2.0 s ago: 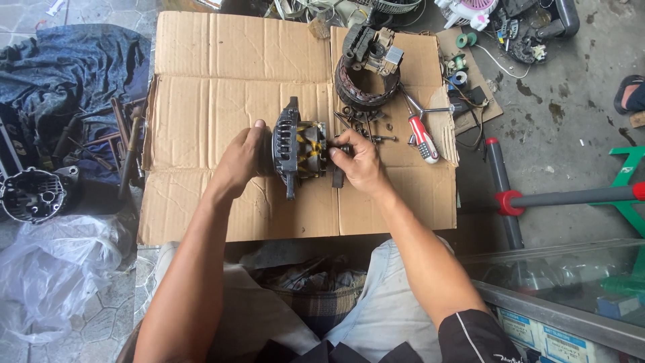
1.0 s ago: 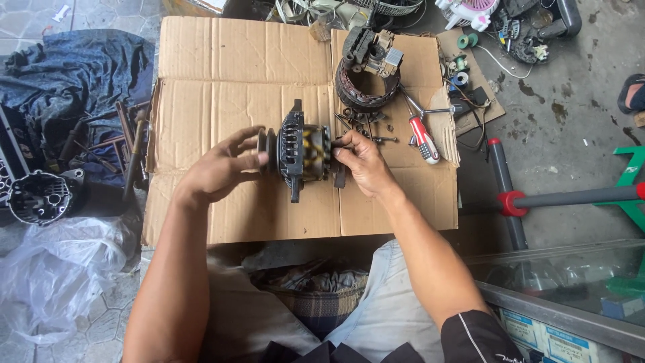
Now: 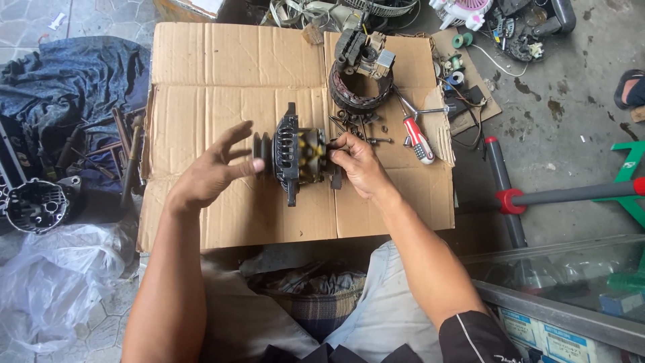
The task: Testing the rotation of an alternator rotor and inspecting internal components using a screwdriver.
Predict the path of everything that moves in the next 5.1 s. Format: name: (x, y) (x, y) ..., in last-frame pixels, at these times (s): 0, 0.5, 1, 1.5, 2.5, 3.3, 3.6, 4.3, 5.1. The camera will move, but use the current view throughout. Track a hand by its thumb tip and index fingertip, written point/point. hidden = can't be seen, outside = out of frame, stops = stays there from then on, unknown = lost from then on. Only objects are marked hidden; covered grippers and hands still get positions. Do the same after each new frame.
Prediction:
left hand: (263, 164)/(248, 127) (258, 142)/(249, 131) (264, 132)/(259, 140) (253, 134)/(261, 153) (260, 143)/(264, 143) (252, 127)/(265, 153) (263, 151)/(252, 127) (258, 135)/(267, 147) (252, 125)/(263, 150)

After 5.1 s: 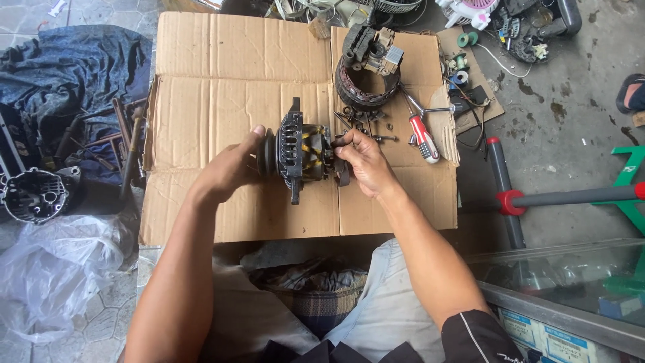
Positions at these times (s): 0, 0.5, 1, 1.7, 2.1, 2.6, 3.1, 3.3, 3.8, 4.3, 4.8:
dark sandpaper strip: (343, 172) (342, 172) (339, 174) (329, 177) (331, 176) (335, 172) (336, 172) (331, 180) (336, 174) (330, 180) (328, 175)
right hand: (336, 150)/(339, 147) (336, 150)/(338, 146) (334, 153)/(335, 147) (333, 161)/(336, 148) (332, 157)/(335, 154) (332, 154)/(337, 151) (333, 152)/(339, 151) (331, 160)/(335, 159) (334, 148)/(338, 150) (331, 154)/(335, 153) (339, 137)/(340, 132)

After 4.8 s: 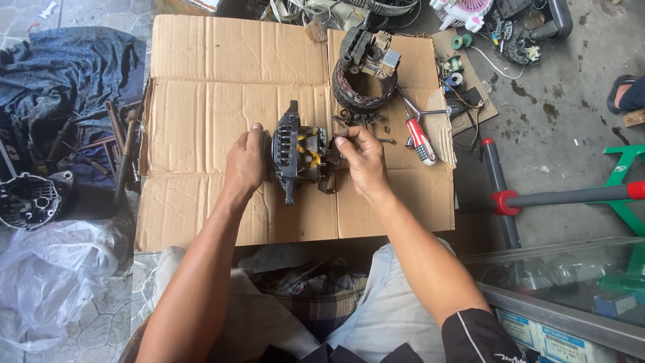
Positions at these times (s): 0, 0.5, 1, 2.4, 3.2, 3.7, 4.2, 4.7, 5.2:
left hand: (265, 124)/(273, 145) (267, 123)/(274, 148) (267, 123)/(276, 145) (268, 132)/(270, 146) (262, 138)/(257, 143) (253, 131)/(262, 154) (265, 138)/(271, 155) (268, 152)/(266, 148) (270, 159)/(262, 132)
right hand: (338, 140)/(339, 135) (332, 165)/(333, 153) (330, 162)/(334, 157) (329, 157)/(336, 145) (330, 157)/(338, 150) (332, 156)/(339, 151) stops

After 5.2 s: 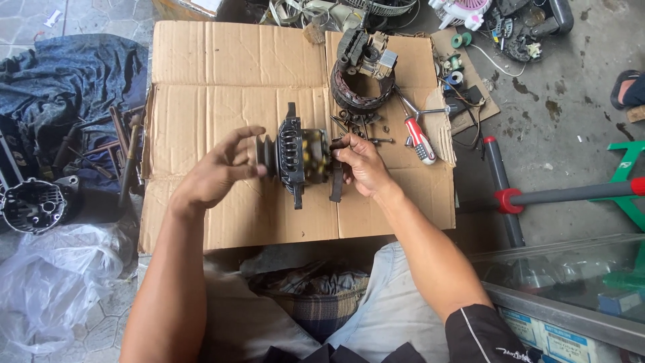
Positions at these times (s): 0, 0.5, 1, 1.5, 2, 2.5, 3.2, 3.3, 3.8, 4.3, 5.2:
left hand: (267, 158)/(260, 132) (260, 166)/(253, 131) (260, 152)/(252, 131) (257, 143)/(259, 148) (252, 140)/(251, 138) (259, 137)/(255, 143) (263, 162)/(258, 134) (262, 160)/(250, 128) (260, 144)/(252, 130) (263, 133)/(257, 144) (258, 135)/(257, 145)

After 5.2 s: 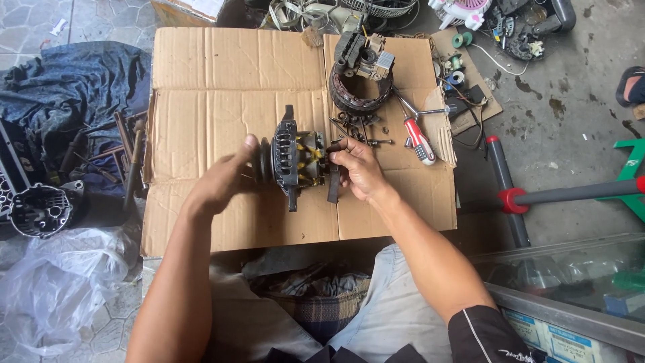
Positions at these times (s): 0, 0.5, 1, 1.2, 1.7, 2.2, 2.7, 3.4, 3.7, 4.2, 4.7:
dark sandpaper strip: (334, 182) (336, 181) (324, 187) (316, 193) (316, 194) (316, 194) (319, 194) (331, 191) stops
left hand: (258, 139)/(258, 149) (260, 144)/(265, 150) (273, 146)/(258, 129) (272, 145)/(257, 129) (271, 146)/(258, 132) (246, 124)/(253, 141) (248, 126)/(257, 152) (259, 153)/(261, 146) (252, 135)/(260, 162) (257, 132)/(266, 158) (254, 136)/(266, 159)
right hand: (332, 155)/(335, 152) (332, 155)/(336, 153) (342, 143)/(344, 136) (348, 141)/(349, 132) (336, 150)/(333, 143) (335, 153)/(332, 154) (328, 163)/(331, 149) (329, 162)/(333, 156) stops

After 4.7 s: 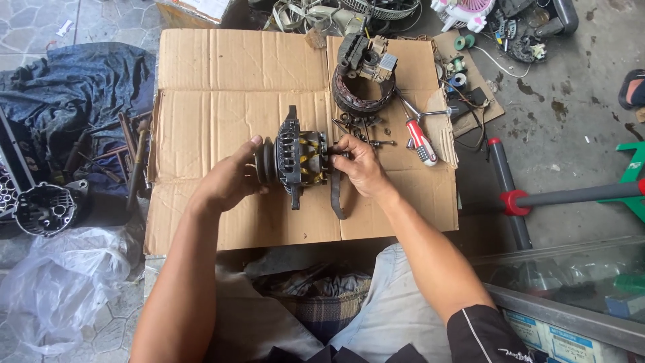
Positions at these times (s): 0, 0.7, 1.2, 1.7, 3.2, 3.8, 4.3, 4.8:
left hand: (255, 135)/(267, 159) (264, 161)/(255, 137) (272, 155)/(264, 137) (256, 138)/(259, 143) (266, 142)/(270, 153) (267, 156)/(264, 134) (263, 161)/(257, 129) (263, 159)/(255, 127)

